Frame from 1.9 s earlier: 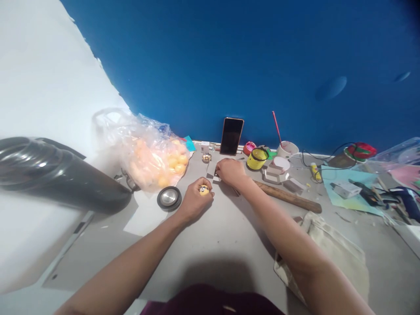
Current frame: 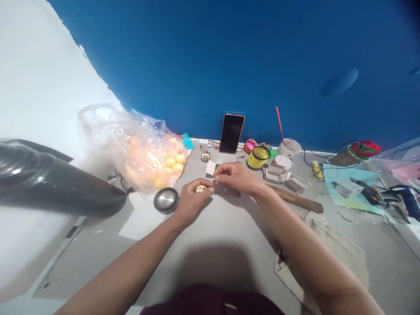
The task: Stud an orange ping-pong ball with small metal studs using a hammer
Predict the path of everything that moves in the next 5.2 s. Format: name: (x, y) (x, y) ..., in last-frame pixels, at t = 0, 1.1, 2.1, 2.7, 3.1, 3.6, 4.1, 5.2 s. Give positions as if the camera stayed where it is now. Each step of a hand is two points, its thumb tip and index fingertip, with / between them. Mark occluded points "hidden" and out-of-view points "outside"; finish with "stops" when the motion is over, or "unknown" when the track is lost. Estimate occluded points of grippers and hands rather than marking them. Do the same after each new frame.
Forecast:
studded orange ping-pong ball: (200, 189) (210, 192) stops
left hand: (214, 189)/(212, 190) (209, 184)/(212, 182) (220, 195)/(218, 183) (220, 195)/(218, 183) (220, 195)/(217, 183) (216, 195)/(215, 185) (221, 196)/(215, 182) (216, 190)/(218, 183)
right hand: (217, 180)/(214, 180) (223, 188)/(224, 189) (220, 192)/(222, 192) (220, 191)/(222, 192) (220, 193)/(221, 193) (219, 192)/(220, 195) (220, 193)/(224, 193) (217, 196)/(221, 195)

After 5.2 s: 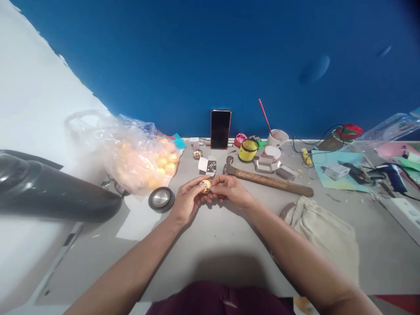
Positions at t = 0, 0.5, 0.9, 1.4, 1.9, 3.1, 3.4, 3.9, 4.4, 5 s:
studded orange ping-pong ball: (205, 186) (206, 185) (205, 186) (207, 184) (203, 185) (201, 186) (200, 185) (200, 187) (199, 185) (193, 183)
claw hammer with wooden handle: (265, 181) (265, 181) (265, 181) (265, 181) (270, 181) (250, 185) (254, 186) (257, 189) (257, 189) (270, 185)
left hand: (208, 184)/(211, 177) (203, 180)/(209, 176) (205, 181)/(210, 178) (211, 187)/(210, 174) (210, 192)/(207, 179) (211, 192)/(207, 182) (212, 193)/(208, 183) (211, 193)/(207, 183) (212, 193)/(207, 182) (204, 183)/(201, 180)
right hand: (209, 189)/(214, 189) (207, 193)/(207, 182) (207, 192)/(202, 182) (215, 188)/(209, 180) (239, 178)/(240, 174) (221, 182)/(219, 174) (221, 183)/(220, 177) (221, 183)/(220, 178) (223, 182)/(224, 183) (236, 174)/(234, 168)

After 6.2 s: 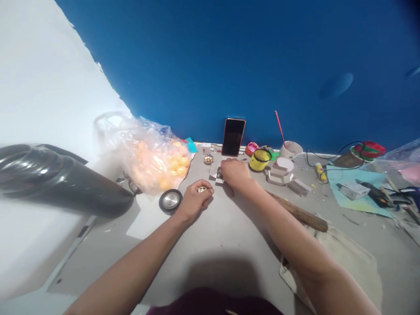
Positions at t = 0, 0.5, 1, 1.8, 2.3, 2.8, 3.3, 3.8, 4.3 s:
studded orange ping-pong ball: (202, 189) (208, 191) (217, 195) (220, 196) stops
left hand: (214, 190)/(209, 190) (222, 197)/(217, 185) (224, 201)/(223, 187) (225, 202)/(228, 189) (224, 203)/(228, 189) (225, 203)/(227, 190) (225, 202)/(226, 193) (226, 203)/(227, 191) (219, 191)/(223, 189)
right hand: (225, 168)/(223, 168) (229, 187)/(230, 189) (229, 194)/(228, 194) (227, 195)/(229, 199) (226, 197)/(227, 199) (224, 198)/(226, 200) (223, 199)/(227, 199) (222, 198)/(228, 198) (231, 189)/(235, 194)

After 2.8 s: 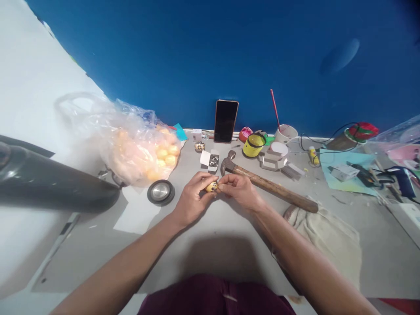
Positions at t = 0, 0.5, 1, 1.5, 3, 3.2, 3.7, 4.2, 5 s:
left hand: (217, 191)/(220, 179) (217, 191)/(219, 182) (219, 192)/(220, 179) (210, 180)/(215, 178) (215, 185)/(217, 180) (211, 180)/(213, 179) (183, 169)/(190, 162) (209, 187)/(209, 174) (210, 185)/(214, 174)
right hand: (216, 186)/(219, 188) (215, 188)/(220, 188) (214, 187)/(221, 186) (223, 177)/(228, 182) (212, 191)/(213, 178) (213, 192)/(216, 175) (238, 167)/(235, 167) (238, 170)/(235, 171) (232, 173)/(228, 174)

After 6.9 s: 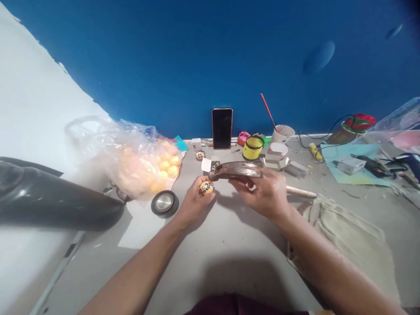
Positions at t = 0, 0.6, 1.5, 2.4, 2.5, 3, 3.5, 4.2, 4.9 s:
studded orange ping-pong ball: (207, 187) (206, 189) (206, 193) (206, 192) (206, 191) (204, 191) (204, 191) (205, 191) (205, 197)
claw hammer with wooden handle: (268, 184) (270, 184) (270, 187) (270, 186) (268, 190) (282, 181) (274, 183) stops
left hand: (217, 194)/(214, 185) (221, 198)/(211, 189) (219, 204)/(214, 188) (217, 197)/(213, 187) (217, 196)/(212, 184) (214, 195)/(212, 189) (215, 194)/(212, 189) (215, 195)/(213, 190) (221, 196)/(220, 195)
right hand: (231, 181)/(236, 179) (232, 183)/(237, 182) (234, 182)/(241, 185) (231, 185)/(237, 184) (230, 185)/(236, 184) (246, 173)/(242, 167) (236, 166)/(234, 169) (218, 162)/(218, 161) (218, 191)/(222, 191)

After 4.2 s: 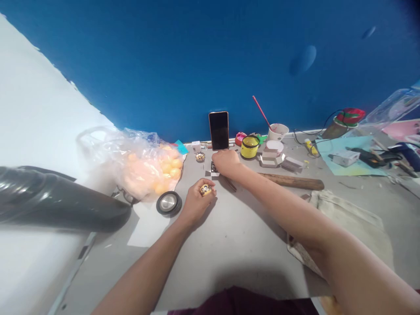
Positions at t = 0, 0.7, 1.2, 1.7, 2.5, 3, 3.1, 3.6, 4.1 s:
studded orange ping-pong ball: (206, 190) (206, 195) (208, 195) (211, 195) (207, 185) (212, 186) (212, 186) (216, 189) (217, 189)
left hand: (216, 193)/(214, 188) (221, 193)/(220, 192) (218, 193)/(218, 194) (223, 195)/(221, 196) (211, 184)/(212, 177) (220, 190)/(216, 178) (220, 191)/(216, 176) (222, 192)/(219, 180) (222, 194)/(221, 181)
right hand: (218, 163)/(218, 162) (217, 188)/(221, 188) (222, 192)/(220, 195) (226, 191)/(225, 193) (226, 177)/(228, 178) (224, 186)/(227, 188) (223, 186)/(227, 188) (223, 188)/(226, 189) (223, 190)/(226, 191)

